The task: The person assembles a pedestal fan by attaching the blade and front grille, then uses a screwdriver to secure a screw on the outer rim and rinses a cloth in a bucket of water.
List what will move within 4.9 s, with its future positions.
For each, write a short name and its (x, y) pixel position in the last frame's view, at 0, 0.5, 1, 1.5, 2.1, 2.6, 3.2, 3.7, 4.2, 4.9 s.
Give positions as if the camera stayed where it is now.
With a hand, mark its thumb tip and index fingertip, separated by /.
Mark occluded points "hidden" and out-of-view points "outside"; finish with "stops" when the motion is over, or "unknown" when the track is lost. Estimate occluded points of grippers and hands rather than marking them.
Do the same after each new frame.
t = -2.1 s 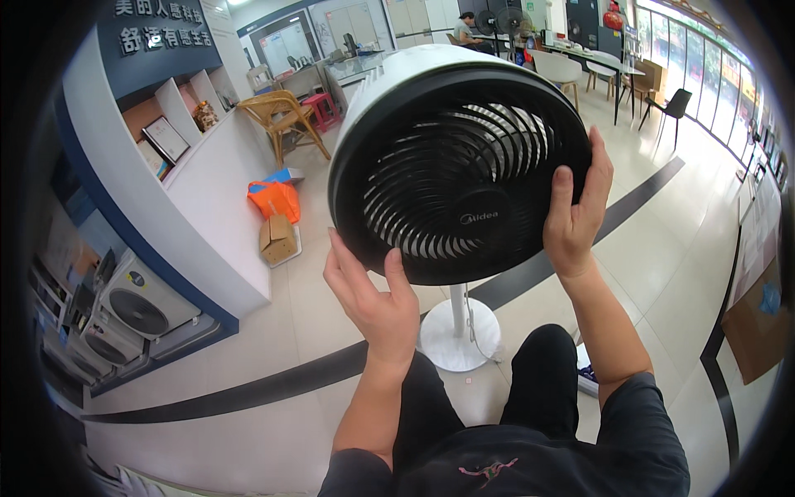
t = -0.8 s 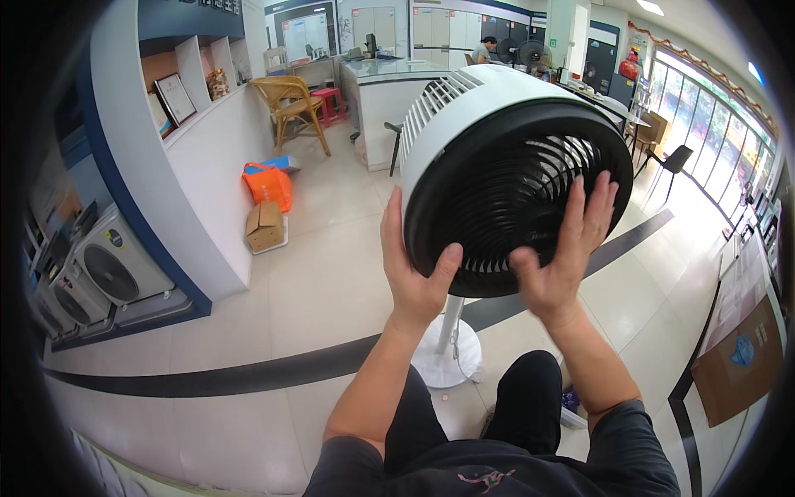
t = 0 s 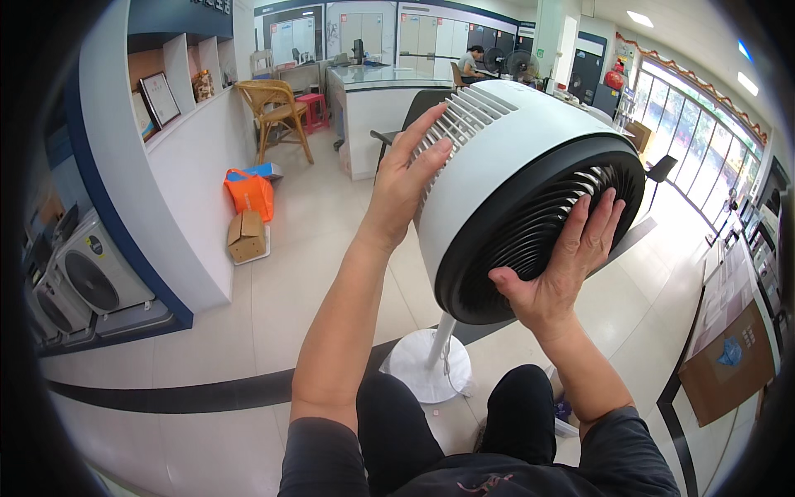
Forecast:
white pedestal fan: (503, 180) (506, 179) (500, 190) (465, 172) (466, 181) (459, 183) (461, 193) (454, 201) (437, 168) (440, 171)
black round front fan grille: (547, 232) (558, 236) (567, 243) (563, 226) (565, 228) (549, 223) (531, 225) (530, 226) (498, 165) (445, 106)
left hand: (444, 143)/(443, 112) (451, 144)/(441, 114) (436, 140)/(431, 120) (408, 122)/(424, 121) (422, 111)/(468, 124) (407, 115)/(444, 127) (434, 265)/(403, 219) (465, 198)/(441, 159) (414, 42)/(397, 58) (408, 28)/(388, 57)
right hand: (486, 272)/(584, 193) (524, 264)/(587, 203) (523, 238)/(624, 192) (469, 260)/(565, 160) (617, 168)/(641, 154) (609, 171)/(632, 158) (611, 235)/(592, 214) (603, 250)/(570, 226) (624, 176)/(581, 194) (720, 276)/(693, 265)

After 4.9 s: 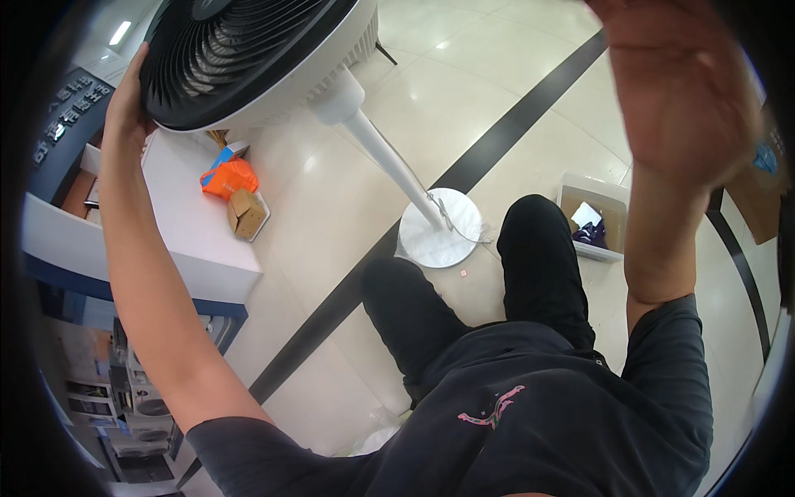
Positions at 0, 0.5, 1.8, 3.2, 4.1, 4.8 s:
white pedestal fan: (286, 75) (283, 50) stops
black round front fan grille: (236, 37) hidden hidden hidden hidden (246, 8)
screwdriver with red and purple handle: hidden hidden hidden (357, 254) (537, 274) (558, 212)
left hand: (151, 44)/(170, 58) (155, 155)/(167, 156) (417, 300)/(418, 300) (368, 258)/(366, 251) (547, 283)/(533, 283) (545, 214)/(550, 203)
right hand: outside (483, 201)/(485, 196) (537, 217)/(534, 202) (632, 343)/(630, 347) (593, 329)/(592, 334) (569, 205)/(568, 197)

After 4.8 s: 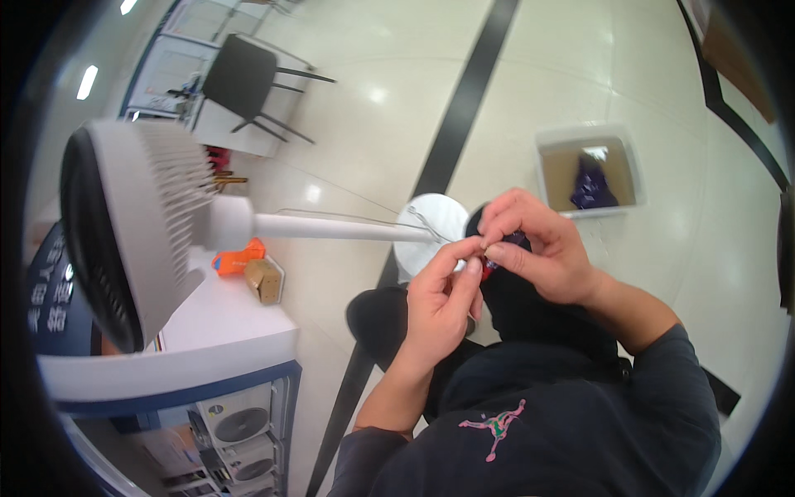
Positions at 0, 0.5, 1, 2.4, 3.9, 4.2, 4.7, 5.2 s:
screwdriver with red and purple handle: (487, 263) (369, 372) (307, 342) (297, 351) (229, 345) (228, 345) (217, 318) (206, 328)
small metal screw: (482, 246) hidden hidden (233, 342) (152, 304) (146, 297) (142, 282) (143, 282)
left hand: (474, 268)/(481, 245) (359, 353)/(371, 338) (270, 348)/(277, 342) (220, 338)/(231, 335) (153, 322)/(153, 298) (148, 316)/(147, 284) (146, 300)/(145, 275) (141, 300)/(143, 275)
right hand: (495, 255)/(490, 247) (360, 367)/(346, 365) (312, 326)/(293, 319) (332, 347)/(302, 330) (244, 366)/(230, 328) (253, 364)/(230, 328) (251, 352)/(226, 333) (210, 340)/(186, 351)

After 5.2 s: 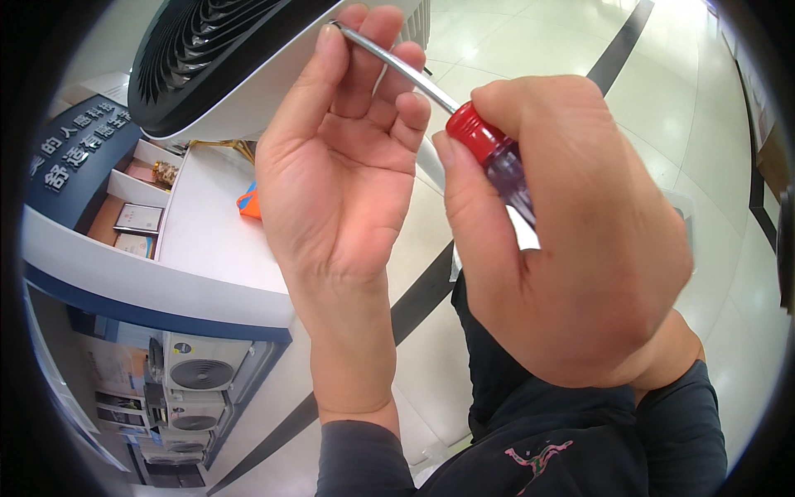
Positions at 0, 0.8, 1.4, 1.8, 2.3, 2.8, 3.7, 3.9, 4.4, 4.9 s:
screwdriver with red and purple handle: (466, 124) (471, 109) (462, 115) (463, 121) (450, 128) (426, 118) (452, 113) (453, 108) (466, 94) (473, 117)
small metal screw: (335, 24) (330, 31) (326, 28) (328, 27) (318, 36) (321, 26) (318, 32) (308, 30) (311, 32) (315, 36)
left hand: (298, 46)/(342, 19) (321, 48)/(362, 25) (319, 50)/(352, 21) (326, 56)/(353, 21) (325, 77)/(354, 41) (314, 63)/(357, 33) (329, 54)/(394, 31) (327, 57)/(407, 30) (358, 41)/(429, 35) (363, 41)/(437, 42)
right hand: (471, 141)/(475, 104) (495, 149)/(505, 131) (463, 142)/(486, 91) (464, 151)/(500, 110) (458, 177)/(521, 125) (461, 191)/(501, 140) (463, 173)/(516, 116) (464, 169)/(523, 114) (485, 147)/(532, 98) (475, 146)/(516, 126)

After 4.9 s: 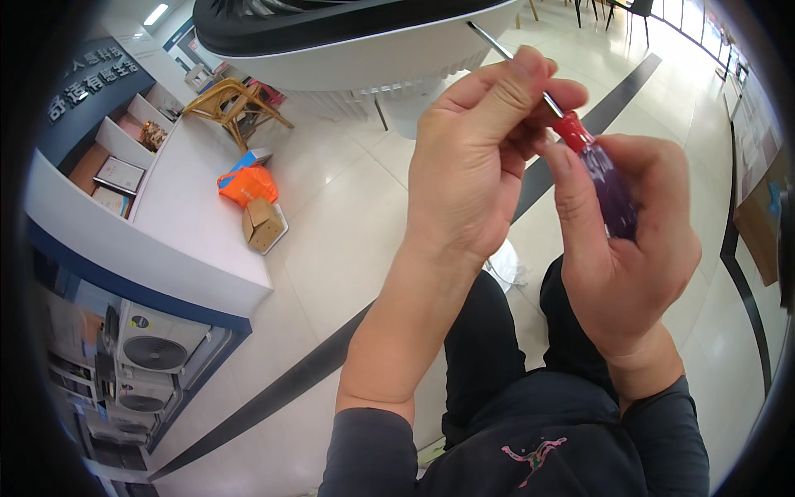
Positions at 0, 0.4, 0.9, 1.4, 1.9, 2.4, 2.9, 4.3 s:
white pedestal fan: (360, 50) (360, 50) (360, 50) (360, 50) (390, 42) (424, 38) (399, 22) (371, 43)
black round front fan grille: (317, 15) (317, 15) (317, 15) (317, 15) (316, 6) outside outside outside
screwdriver with red and purple handle: (569, 128) (546, 120) (549, 115) (548, 137) (536, 108) (594, 96) (562, 85) (571, 80)
small metal screw: (470, 24) (462, 18) (457, 22) (462, 28) (474, 23) (484, 19) (493, 15) (543, 28)
left hand: (512, 47)/(544, 68) (483, 36)/(527, 59) (474, 30)/(514, 63) (420, 102)/(366, 16) (360, 61)/outside (366, 61)/outside (303, 11)/outside outside
right hand: (567, 148)/(597, 142) (545, 170)/(572, 148) (560, 141)/(588, 151) (545, 154)/(573, 154) (518, 116)/(547, 144) (566, 102)/(587, 92) (570, 101)/(576, 124) (577, 98)/(576, 129)

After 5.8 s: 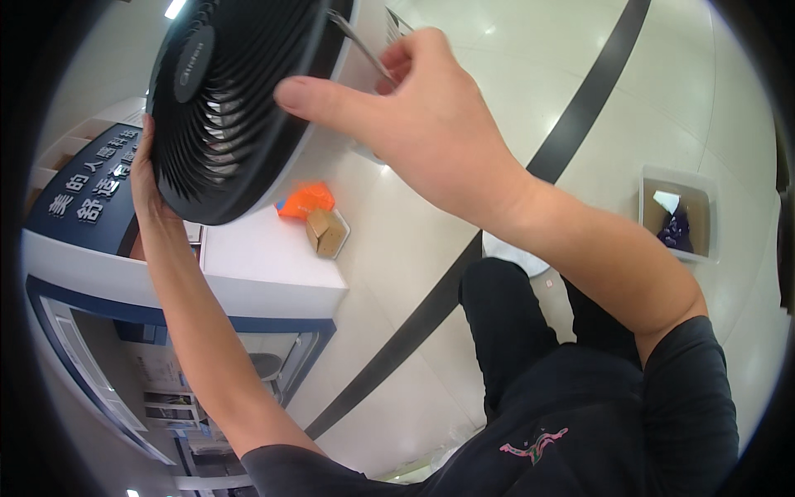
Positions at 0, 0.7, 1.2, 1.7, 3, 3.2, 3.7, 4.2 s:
white pedestal fan: (267, 112) (322, 122) (338, 146) stops
black round front fan grille: (224, 93) (313, 136) (326, 153) stops
screwdriver with red and purple handle: (385, 75) (484, 172) (550, 203) (616, 194) (681, 342) (670, 352) (668, 350) (671, 339)
left hand: (151, 119)/(181, 102) (193, 206)/(169, 171) (200, 263)/(173, 231) (477, 286)/(475, 281) (491, 194)/(481, 190) (504, 224)/(503, 225) (521, 266)/(522, 267) (530, 276)/(532, 277)
right hand: (298, 114)/(388, 65) (452, 182)/(451, 137) (537, 149)/(522, 138) (621, 154)/(598, 164) (682, 334)/(678, 337) (669, 347)/(665, 353) (661, 353)/(662, 355) (680, 301)/(682, 306)

